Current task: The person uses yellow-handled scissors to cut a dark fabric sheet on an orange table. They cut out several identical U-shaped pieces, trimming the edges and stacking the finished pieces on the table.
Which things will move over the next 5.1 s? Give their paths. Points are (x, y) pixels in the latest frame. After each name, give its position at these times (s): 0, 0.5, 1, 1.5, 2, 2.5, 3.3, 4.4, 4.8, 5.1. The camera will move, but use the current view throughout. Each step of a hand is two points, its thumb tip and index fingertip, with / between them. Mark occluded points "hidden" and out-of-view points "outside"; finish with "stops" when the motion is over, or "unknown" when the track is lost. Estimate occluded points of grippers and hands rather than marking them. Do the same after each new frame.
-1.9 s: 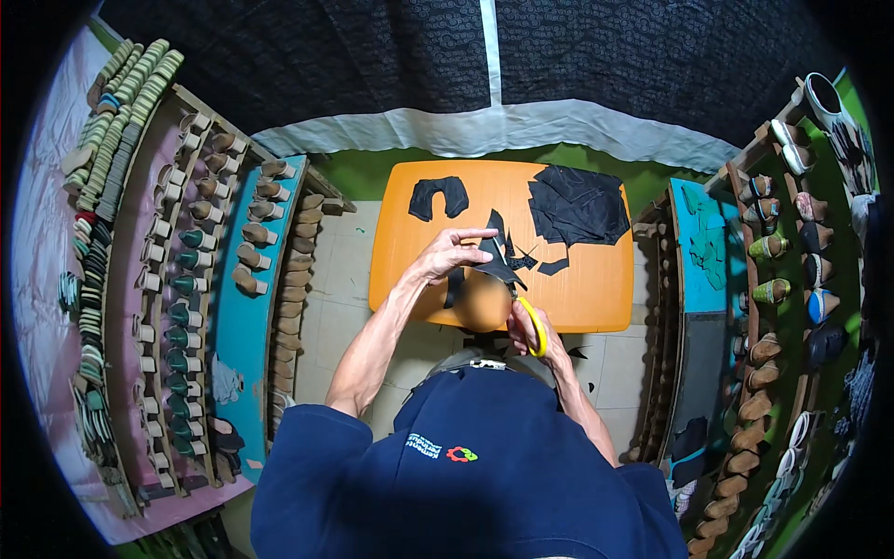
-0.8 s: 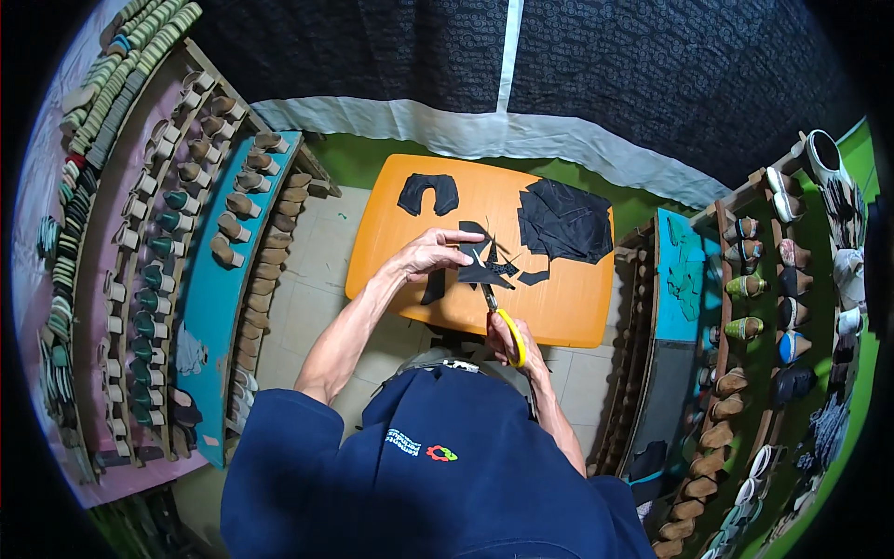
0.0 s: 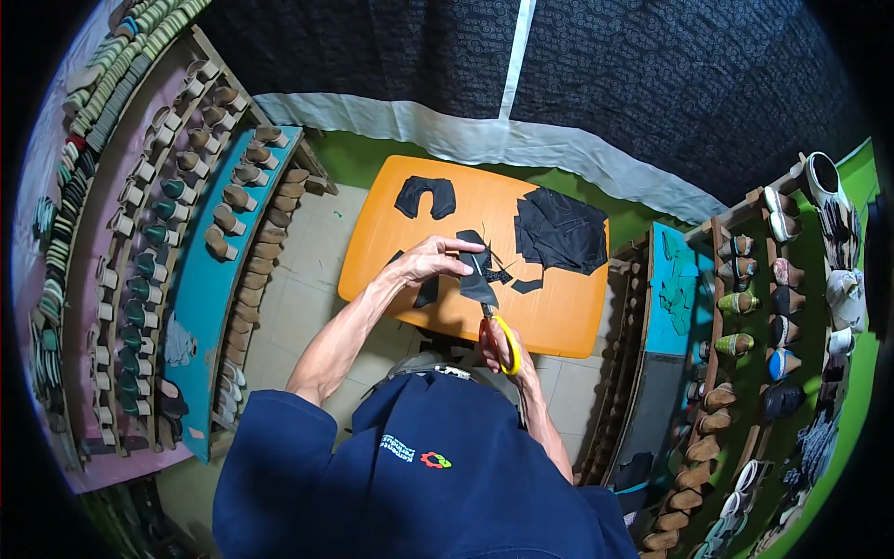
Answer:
U-shaped dark fabric piece: (474, 270) (476, 269) (473, 271) (475, 268) (476, 262) (473, 256) (471, 257) (467, 251) stops
left hand: (469, 273)/(483, 250) (470, 268)/(481, 245) (467, 276)/(479, 250) (468, 266)/(479, 244) (469, 267)/(479, 244) (466, 263)/(475, 241) (464, 265)/(476, 242) (464, 266)/(477, 239) (464, 261)/(472, 234) (468, 261)/(471, 234)

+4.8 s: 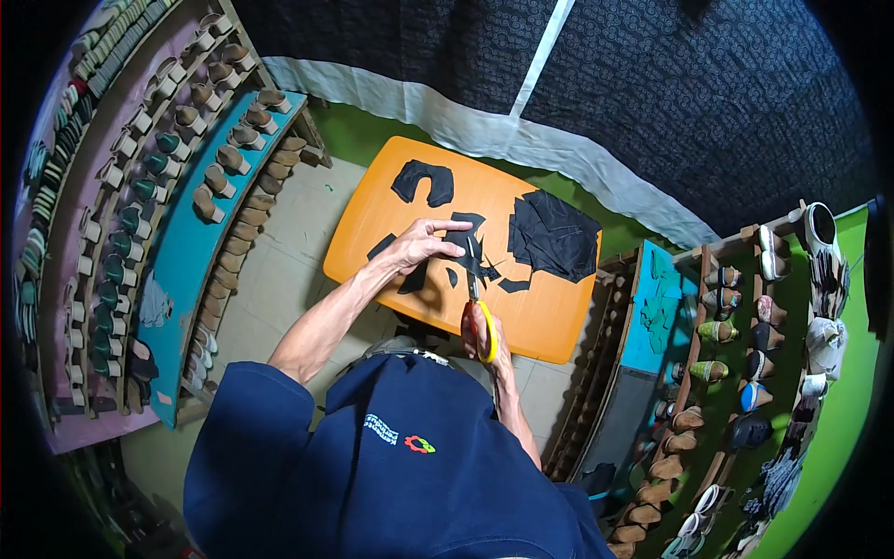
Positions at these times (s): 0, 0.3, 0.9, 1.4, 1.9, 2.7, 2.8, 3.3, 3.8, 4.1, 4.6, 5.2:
yellow-handled scissors: (474, 296) (475, 295) (472, 293) (473, 293) (474, 293) (476, 293) (479, 294) (480, 299) (477, 310) (466, 323) (525, 321) (552, 349)
U-shaped dark fabric piece: (462, 243) (463, 241) (460, 243) (460, 245) (461, 250) (467, 262) (467, 266) (471, 274) (469, 284) (437, 253) (388, 241) (402, 251)
left hand: (459, 254)/(470, 228) (462, 255)/(468, 228) (462, 256)/(468, 230) (465, 258)/(467, 227) (461, 259)/(463, 233) (470, 271)/(471, 238) (471, 274)/(473, 240) (474, 285)/(475, 252) (470, 296)/(471, 263) (443, 267)/(429, 231) (401, 257)/(397, 260) (483, 246)/(476, 224)
right hand: (475, 305)/(467, 328) (476, 304)/(468, 329) (472, 303)/(466, 328) (471, 302)/(470, 330) (466, 301)/(468, 327) (465, 302)/(465, 325) (465, 300)/(464, 322) (466, 306)/(464, 326) (461, 316)/(463, 340) (455, 340)/(466, 359) (509, 337)/(523, 342) (536, 367)/(548, 365)

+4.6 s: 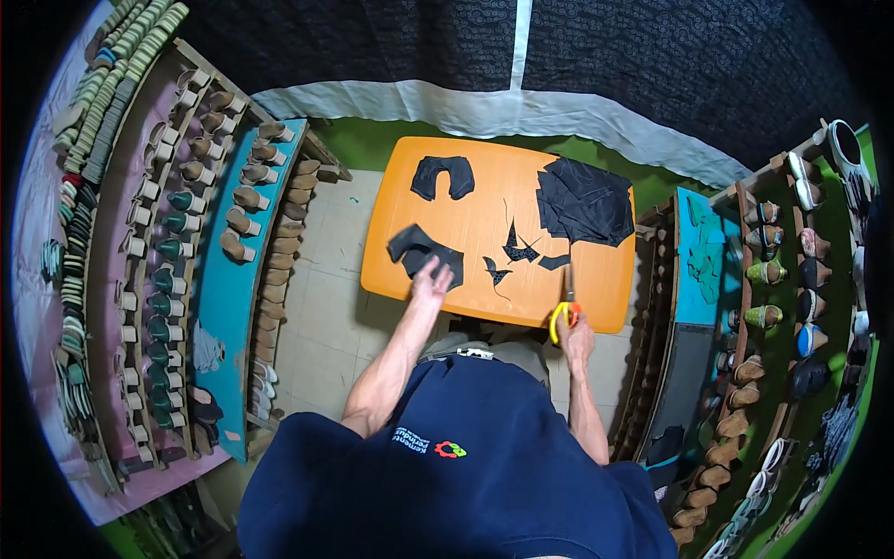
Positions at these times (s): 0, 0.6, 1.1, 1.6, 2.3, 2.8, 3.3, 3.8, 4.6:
yellow-handled scissors: (570, 295) (602, 319) (634, 329) (615, 293) (616, 294) (559, 269) stops
U-shaped dark fabric piece: (416, 245) (432, 252) (432, 252) (432, 252) (432, 252) (430, 249) (441, 256) stops
curved dark fabric scrap: (553, 261) (553, 261) (586, 296) hidden hidden hidden hidden hidden hidden
left hand: (433, 257)/(431, 260) (512, 227)/(501, 206) (571, 318)/(573, 299) (522, 273)/(495, 257) (590, 340)/(591, 330) (409, 269)/(409, 263) (420, 257)/(413, 233) (426, 254)/(421, 248) (424, 257)/(419, 256)
right hand: (558, 314)/(573, 315) (590, 339)/(603, 333) (623, 350)/(632, 345) (614, 317)/(622, 303) (616, 316)/(623, 299) (572, 287)/(575, 268) (569, 284)/(575, 272) (447, 269)/(467, 255) (456, 261)/(469, 266)

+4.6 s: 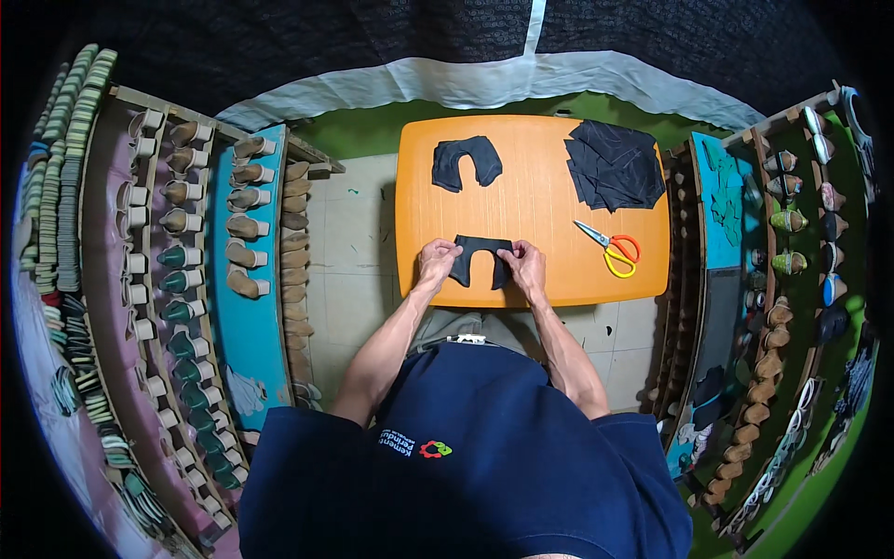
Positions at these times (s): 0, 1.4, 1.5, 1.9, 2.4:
U-shaped dark fabric piece: (482, 247) (482, 245) (483, 235) (467, 171) (462, 155)
U-shaped dark fabric piece: (483, 249) (482, 247) (483, 237) (467, 173) (462, 157)
left hand: (460, 250)/(454, 249) (473, 252)/(474, 245) (468, 242)/(468, 234) (449, 178)/(439, 164) (467, 173)/(450, 139)
right hand: (500, 251)/(512, 253) (499, 242)/(502, 241) (502, 235)/(502, 235) (489, 175)/(493, 167) (470, 166)/(469, 139)

